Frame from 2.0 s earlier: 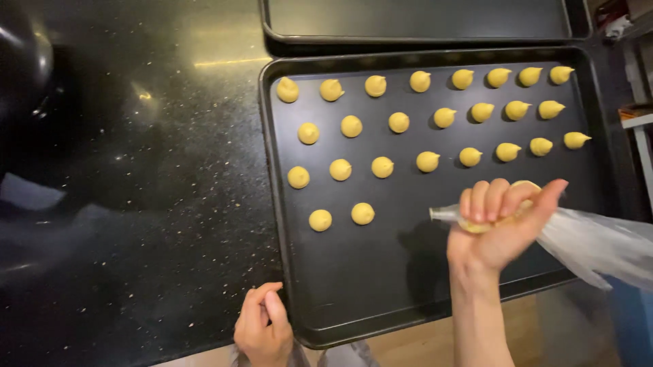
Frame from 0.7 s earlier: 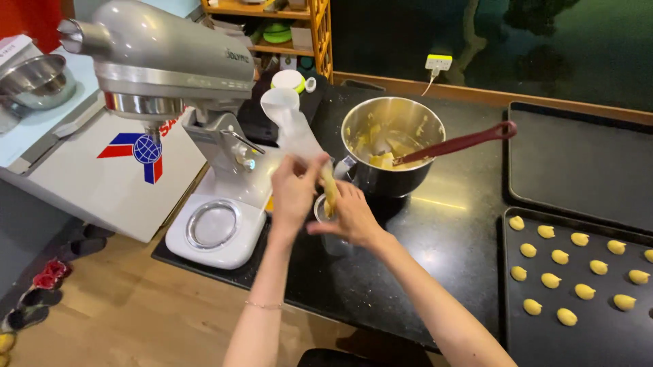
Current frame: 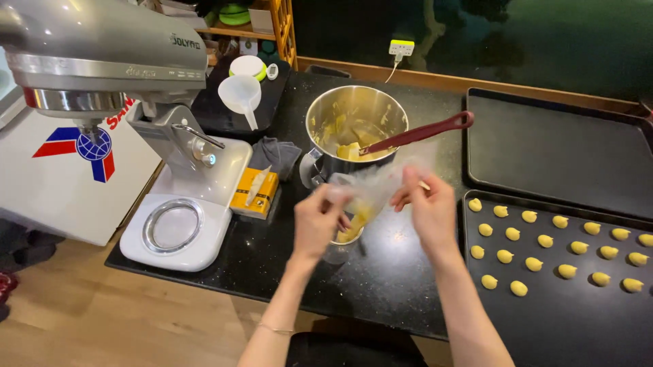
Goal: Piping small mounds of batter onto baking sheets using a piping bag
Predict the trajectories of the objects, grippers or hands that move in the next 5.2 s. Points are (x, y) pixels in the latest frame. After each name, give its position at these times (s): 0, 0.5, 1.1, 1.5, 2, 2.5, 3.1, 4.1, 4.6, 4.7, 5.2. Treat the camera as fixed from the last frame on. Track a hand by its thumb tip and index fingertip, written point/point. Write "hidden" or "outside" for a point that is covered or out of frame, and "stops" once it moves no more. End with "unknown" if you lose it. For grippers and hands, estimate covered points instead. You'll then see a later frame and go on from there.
clear piping bag with yellow batter: (367, 199) (369, 203) (354, 209) (344, 232) (379, 229) (379, 229) (379, 229) (379, 229) (379, 229) (379, 229) (384, 219)
steel mixing bowl: (356, 133) (356, 133) (356, 133) (356, 133) (356, 133) (354, 123) (355, 108) (361, 93) (352, 110) (341, 111) (341, 111)
spatula with dark red handle: (408, 137) (408, 137) (408, 137) (408, 137) (408, 137) (439, 106) (441, 129) (425, 204) (440, 176) (441, 163) (458, 140)
tall clear plastic cup: (341, 240) (341, 240) (341, 240) (341, 240) (341, 240) (341, 240) (341, 240) (341, 240) (341, 240) (341, 240) (371, 228)
left hand: (348, 194)/(347, 197) (331, 202)/(332, 202) (308, 215)/(316, 215) (307, 211)/(313, 229) (317, 190)/(324, 185) (304, 122)/(311, 109) (321, 116)/(337, 100) (319, 131)/(329, 110) (309, 137)/(314, 129) (309, 179)/(311, 173) (390, 222)/(382, 208)
right hand: (409, 170)/(399, 179) (396, 181)/(403, 173) (401, 184)/(395, 190) (389, 224)/(386, 230) (471, 188)/(464, 180) (417, 111)/(439, 109) (417, 133)/(434, 130) (429, 197)/(428, 209) (455, 176)/(455, 199) (458, 163)/(460, 191) (481, 140)/(473, 169)

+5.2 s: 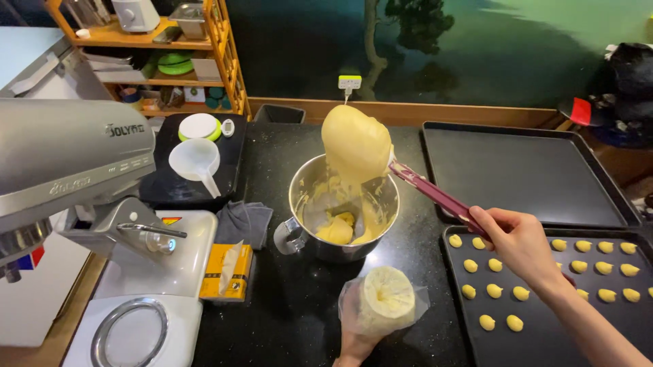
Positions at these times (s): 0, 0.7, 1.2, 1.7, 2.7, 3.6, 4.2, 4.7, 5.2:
clear piping bag with yellow batter: (388, 297) (351, 219) (377, 175) (381, 170) (347, 322) (328, 319) (301, 253) (241, 216) (486, 310)
spatula with dark red handle: (449, 204) (506, 200) (510, 187) (513, 198) (441, 189) (435, 211) stops
tall clear plastic cup: (377, 312) (337, 237) (361, 197) (370, 204) (336, 333) (322, 334) (315, 306) (324, 293) (324, 299)
left hand: (396, 301)/(381, 280) (369, 285)/(337, 231) (382, 227)/(356, 184) (408, 213)/(380, 192) (366, 290)/(330, 264) (272, 322)/(296, 304) (210, 247)/(208, 225) (351, 314)/(313, 276) (436, 356)/(402, 263)
right hand: (476, 208)/(472, 237) (583, 218)/(562, 243) (556, 219)/(559, 216) (627, 254)/(598, 236) (437, 191)/(448, 192) (363, 317)/(352, 306) (373, 259)/(349, 243) (346, 167)/(295, 147) (578, 235)/(505, 240)

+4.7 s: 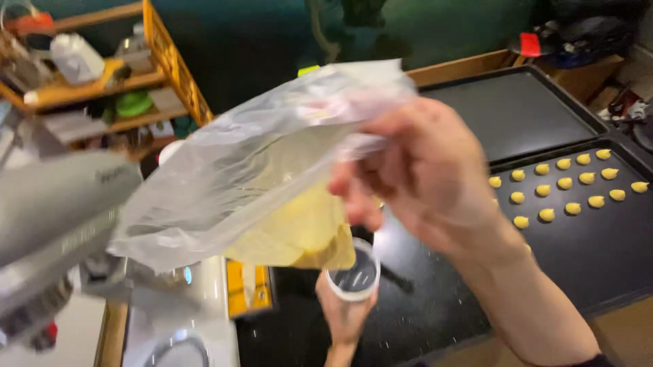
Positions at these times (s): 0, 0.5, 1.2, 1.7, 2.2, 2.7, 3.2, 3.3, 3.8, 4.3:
clear piping bag with yellow batter: (286, 199) (499, 221) outside outside (621, 215) (606, 228) (610, 227) (610, 228) (609, 228) (610, 221)
tall clear plastic cup: (352, 273) (354, 279) (356, 287) (356, 287) hidden hidden hidden hidden hidden hidden
left hand: (382, 285)/(337, 262) (471, 291)/(417, 223) outside outside (611, 286)/(620, 283) (583, 242)/(598, 231) (587, 245)/(601, 234) (587, 246)/(601, 235) (585, 246)/(602, 237) (589, 245)/(595, 234)
right hand: (363, 131)/(312, 129) (563, 138)/(506, 161) outside outside (633, 200)/(626, 203) (629, 218)/(616, 223) (639, 214)/(627, 223) (640, 213)/(628, 224) (639, 213)/(628, 226) (633, 197)/(624, 207)

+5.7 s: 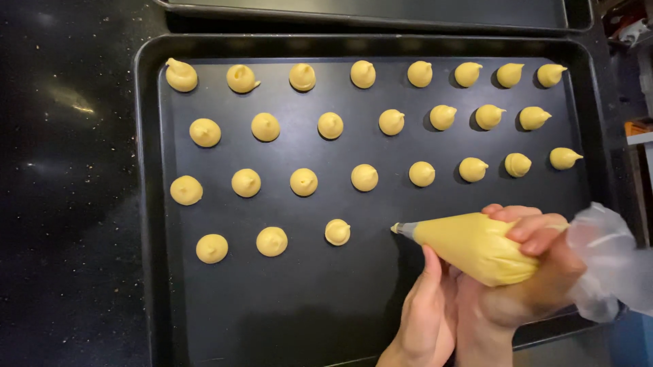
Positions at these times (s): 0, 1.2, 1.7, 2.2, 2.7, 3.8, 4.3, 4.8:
clear piping bag with yellow batter: (487, 248) (511, 232) (559, 235) (559, 235) (564, 239) (611, 231) (615, 235) (626, 224)
left hand: (427, 246)/(475, 224) (448, 257)/(475, 226) (498, 254)/(516, 217) (491, 238)/(531, 224) (498, 236)/(542, 224) (544, 235)/(579, 223) (550, 234)/(585, 222) (564, 235)/(577, 214)
right hand: (558, 244)/(529, 258) (624, 203)/(566, 230) outside/(626, 237) outside/(605, 249) outside/(615, 255) outside outside outside

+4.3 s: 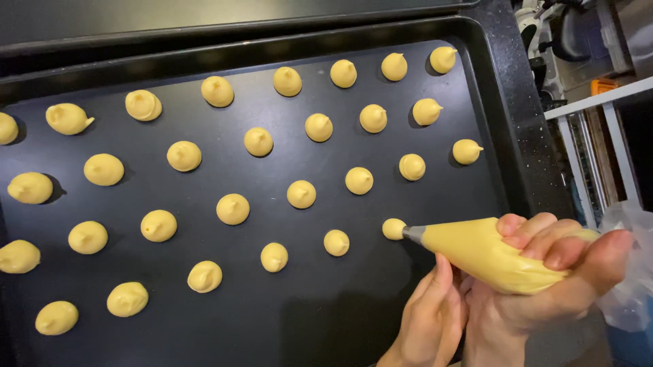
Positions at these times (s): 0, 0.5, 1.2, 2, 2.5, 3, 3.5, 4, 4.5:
clear piping bag with yellow batter: (495, 254) (507, 240) (563, 231) (564, 240) (570, 221) outside hidden hidden outside
left hand: (442, 252)/(482, 231) (448, 256)/(470, 225) (525, 252)/(533, 212) (523, 260)/(538, 224) (520, 253)/(528, 213) (569, 292)/(584, 303) unknown
right hand: (627, 246)/(552, 268) (639, 213)/(565, 237) outside/(632, 238) outside/(623, 257) outside/(632, 219) outside unknown

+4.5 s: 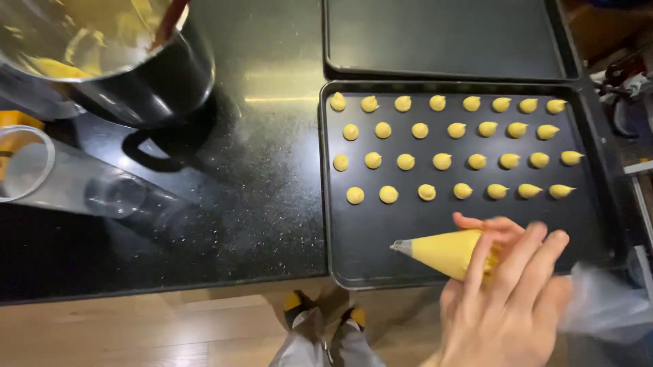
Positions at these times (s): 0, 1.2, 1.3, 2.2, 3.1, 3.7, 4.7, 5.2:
clear piping bag with yellow batter: (459, 255) (396, 233) (395, 233) (410, 228) (436, 235) (441, 225) (481, 233) (476, 229)
left hand: (554, 290)/(550, 275) (379, 245)/(408, 235) (378, 246)/(407, 235) (393, 248)/(406, 226) (418, 247)/(441, 239) (422, 241)/(435, 223) (458, 240)/(477, 235) (458, 241)/(472, 233)
right hand: (512, 221)/(504, 210) (436, 221)/(409, 236) (435, 221)/(408, 235) (458, 209)/(429, 222) (487, 225)/(457, 242) (492, 208)/(462, 223) (537, 222)/(505, 239) (535, 213)/(501, 230)

